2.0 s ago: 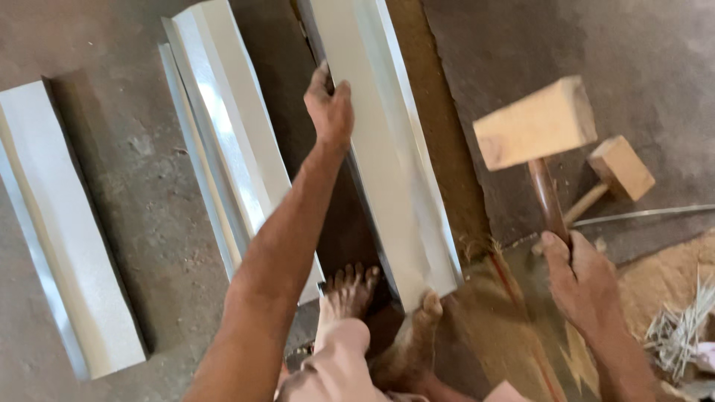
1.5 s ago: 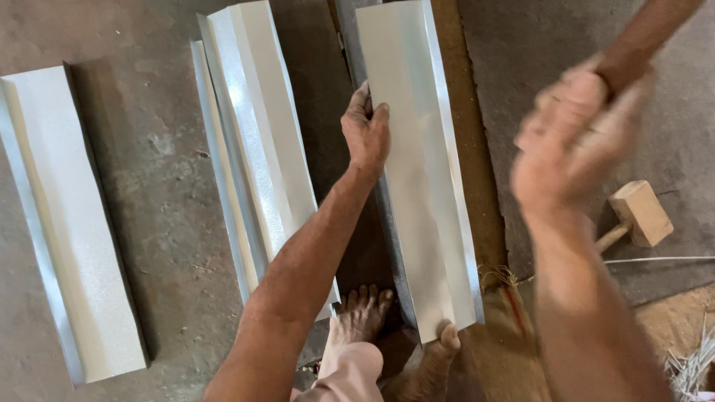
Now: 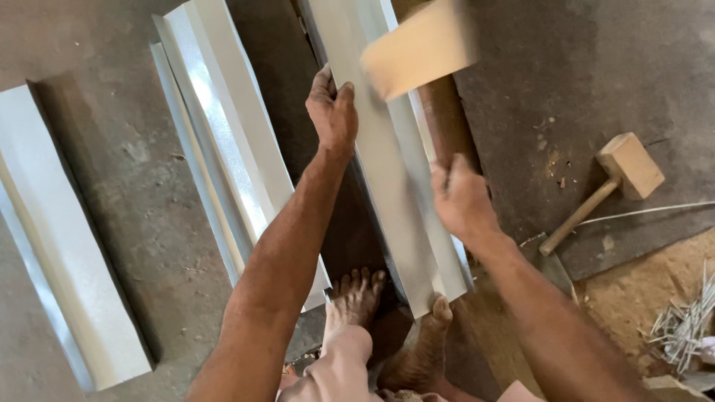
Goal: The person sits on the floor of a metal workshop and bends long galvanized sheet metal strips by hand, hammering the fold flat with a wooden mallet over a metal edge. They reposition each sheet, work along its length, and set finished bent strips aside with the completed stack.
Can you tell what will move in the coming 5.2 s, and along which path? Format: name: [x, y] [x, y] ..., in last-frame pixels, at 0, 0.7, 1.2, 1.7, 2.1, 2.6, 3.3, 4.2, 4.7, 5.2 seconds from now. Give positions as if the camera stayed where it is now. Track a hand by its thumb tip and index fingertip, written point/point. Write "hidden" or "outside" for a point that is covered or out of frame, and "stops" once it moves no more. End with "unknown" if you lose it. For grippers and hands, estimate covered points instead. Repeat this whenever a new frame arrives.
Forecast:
wooden mallet with dark handle: [425, 80] [456, 158] [624, 243] [475, 302] [556, 265] [529, 259] [464, 280] [509, 299] [530, 286] [464, 234]
long galvanized sheet metal strip: [385, 140] [391, 152] [394, 166] [397, 179] [284, 175] [264, 203] stops
long galvanized sheet metal strip: [61, 240] [61, 240] [61, 240] [61, 240] [61, 240] [61, 240] [122, 104] [385, 180] [387, 186] [383, 171]
right hand: [448, 151]/[464, 145] [473, 235]/[485, 233] [522, 309]/[522, 300] [495, 353]/[509, 346] [524, 327]/[517, 345] [503, 325]/[508, 311] [492, 354]/[500, 345] [509, 377]/[517, 383] [484, 319]/[493, 310] [478, 304]/[493, 297]

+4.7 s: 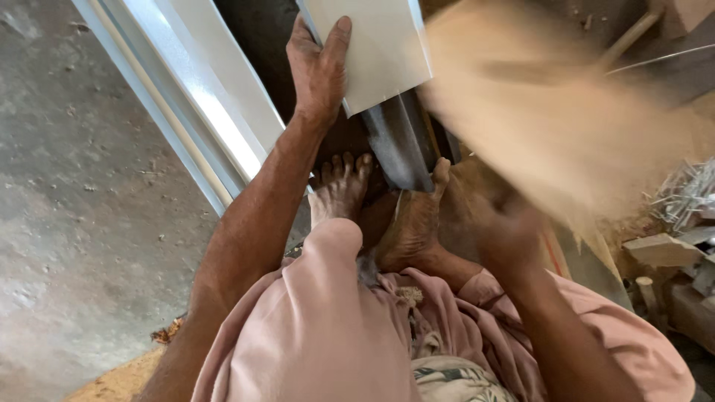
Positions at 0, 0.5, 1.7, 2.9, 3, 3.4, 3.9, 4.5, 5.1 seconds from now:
wooden mallet with dark handle: [542, 140] [463, 91] [520, 140] outside outside outside outside outside outside
long galvanized sheet metal strip: [366, 42] [357, 17] [384, 41] outside outside outside outside outside outside
left hand: [343, 24]/[331, 8] [343, 22]/[332, 8] outside outside outside outside outside outside outside
right hand: [485, 184]/[495, 175] [478, 173]/[496, 163] [564, 181]/[589, 190] [600, 10]/[592, 39] outside outside outside outside outside/[446, 3]

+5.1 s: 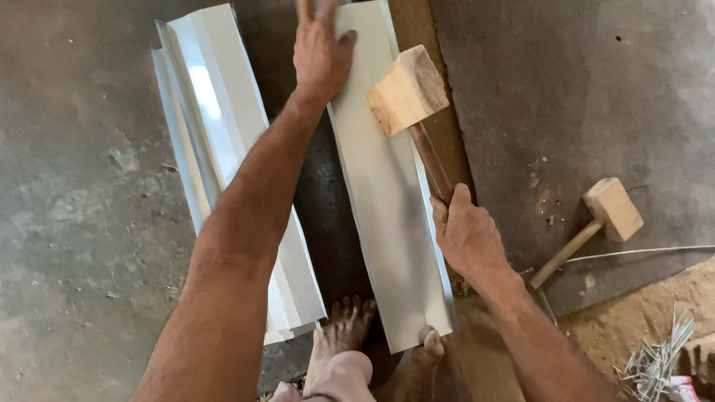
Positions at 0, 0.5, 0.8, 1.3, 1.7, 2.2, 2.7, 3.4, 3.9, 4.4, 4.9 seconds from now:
wooden mallet with dark handle: [416, 121] [524, 118] [509, 148] [470, 136] [493, 182] outside [504, 299] [541, 269] [522, 364] [493, 275] [570, 337]
long galvanized sheet metal strip: [385, 179] [383, 176] [382, 180] [380, 180] [380, 178] [382, 208] [383, 235] [400, 227] [397, 237] [393, 207] [395, 227]
left hand: [347, 30]/outside [364, 46]/[352, 25] [368, 61]/[361, 24] [371, 79]/[364, 37] [374, 100]/[364, 68] unknown
right hand: [436, 205]/[457, 212] [461, 185]/[475, 180] [478, 217]/[481, 212] [470, 245]/[476, 247] [481, 286]/[494, 279] [495, 382]/[501, 371] [500, 380]/[498, 380] [511, 336]/[512, 334] [501, 377]/[495, 373] [488, 357]/[494, 351] outside

